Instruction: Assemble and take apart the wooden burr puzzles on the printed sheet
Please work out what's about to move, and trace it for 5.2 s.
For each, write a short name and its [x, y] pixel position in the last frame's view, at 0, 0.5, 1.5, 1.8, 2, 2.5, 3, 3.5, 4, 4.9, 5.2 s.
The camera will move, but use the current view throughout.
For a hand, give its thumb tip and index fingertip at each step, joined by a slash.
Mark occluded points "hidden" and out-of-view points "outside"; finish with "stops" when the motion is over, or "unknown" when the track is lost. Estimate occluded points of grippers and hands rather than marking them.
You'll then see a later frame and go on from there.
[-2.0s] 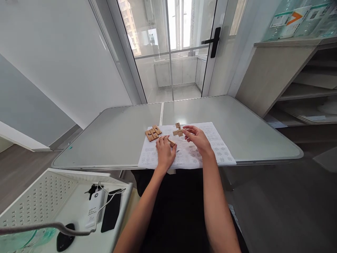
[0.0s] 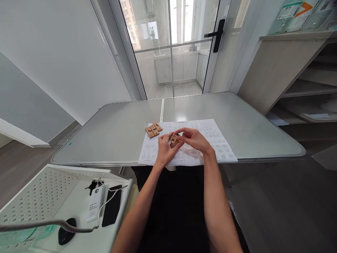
notched light wooden puzzle piece: [172, 143] [172, 142] [170, 141] [172, 139] [172, 140] [173, 139] [170, 141] [166, 139] [161, 137] [159, 140] [159, 140]
notched light wooden puzzle piece: [175, 138] [174, 137] [174, 135] [180, 128] [182, 130] [176, 135] [173, 137] [171, 138] [169, 137] stops
left hand: [183, 142]/[177, 133] [182, 142]/[177, 132] [181, 140]/[175, 132] [178, 139]/[169, 130] [177, 139]/[167, 130] [178, 140]/[169, 132] [173, 140]/[165, 131] [168, 141]/[165, 130] [168, 140]/[163, 131] [175, 144]/[177, 141] [175, 144]/[178, 141]
right hand: [176, 137]/[174, 135] [175, 137]/[176, 137] [174, 133]/[172, 134] [184, 123]/[183, 124] [186, 125]/[187, 126] [179, 136]/[179, 135] [177, 137]/[176, 137] [173, 139]/[172, 139] stops

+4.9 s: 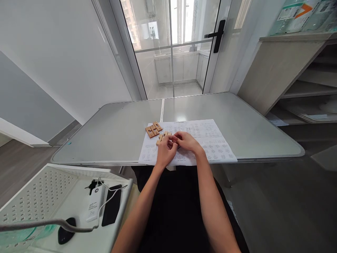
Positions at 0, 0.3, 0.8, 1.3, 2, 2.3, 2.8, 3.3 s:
left hand: [175, 144]/[177, 141] [175, 144]/[178, 141] [175, 144]/[178, 141] [175, 144]/[177, 141] [175, 144]/[178, 140] [175, 144]/[178, 140] [175, 145]/[178, 140] [164, 149]/[168, 149]

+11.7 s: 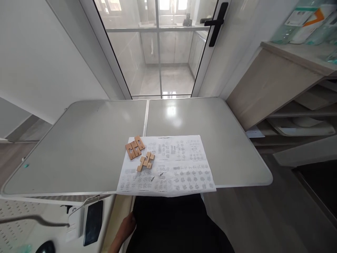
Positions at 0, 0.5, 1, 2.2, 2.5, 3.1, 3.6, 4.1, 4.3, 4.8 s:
notched light wooden puzzle piece: [141, 164] [141, 164] [141, 164] [143, 165] [135, 163] [152, 175] [149, 168] [163, 164] [164, 161] [165, 160]
notched light wooden puzzle piece: [151, 161] [151, 161] [151, 161] [151, 161] [151, 161] [151, 161] [155, 161] [181, 164] [182, 159] [174, 163]
left hand: [137, 215]/[139, 217] [116, 214]/[116, 220] [123, 210]/[116, 224] [144, 168]/[139, 161] [135, 166]/[131, 162] [149, 176]/[152, 168] [146, 174]/[152, 169] [163, 169]/[168, 162] [165, 166]/[170, 161] [165, 165]/[168, 160]

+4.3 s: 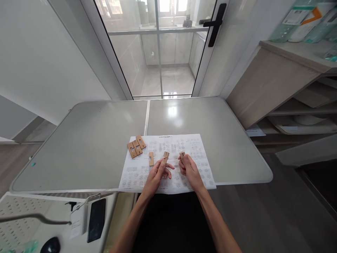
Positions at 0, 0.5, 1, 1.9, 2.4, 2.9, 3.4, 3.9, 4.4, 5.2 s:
notched light wooden puzzle piece: [165, 159] [165, 158] [168, 159] [170, 158] [170, 159] [170, 158] [173, 161] [169, 171] [160, 163] hidden
notched light wooden puzzle piece: [182, 157] [174, 161] [171, 162] [169, 161] [170, 161] [169, 163] [169, 162] [173, 171] [165, 170] hidden
notched light wooden puzzle piece: [151, 159] [151, 159] [151, 159] [151, 159] [151, 159] [151, 159] [151, 159] [151, 159] [151, 159] [162, 155]
left hand: [165, 163]/[170, 159] [166, 162]/[169, 158] [168, 164]/[171, 162] [168, 165]/[170, 165] [170, 166]/[170, 167] [170, 166]/[170, 169] [170, 167]/[171, 168] [172, 172]/[171, 175] [158, 163]/[163, 165] unknown
right hand: [185, 155]/[178, 161] [178, 161]/[171, 160] [173, 166]/[174, 162] [173, 166]/[173, 164] [174, 166]/[174, 164] [172, 168]/[173, 166] [170, 169]/[175, 170] [175, 171]/[174, 166] [169, 165]/[168, 169] [160, 160]/[159, 148]

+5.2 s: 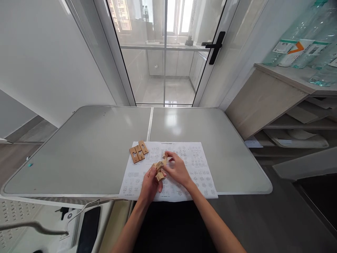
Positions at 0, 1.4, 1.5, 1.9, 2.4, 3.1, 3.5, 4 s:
notched light wooden puzzle piece: hidden [173, 175] [173, 175] [173, 179] [174, 180] [199, 149] stops
notched light wooden puzzle piece: hidden [172, 181] [172, 181] [173, 185] [175, 186] [199, 150] stops
notched light wooden puzzle piece: [165, 160] [174, 174] [174, 174] [173, 179] [173, 180] [200, 148] stops
right hand: [163, 165]/[163, 153] [175, 176]/[174, 172] [177, 175]/[175, 169] [181, 175]/[176, 177] [182, 175]/[177, 180] [206, 147]/[203, 153] [206, 148]/[205, 154] [190, 165]/[188, 170]

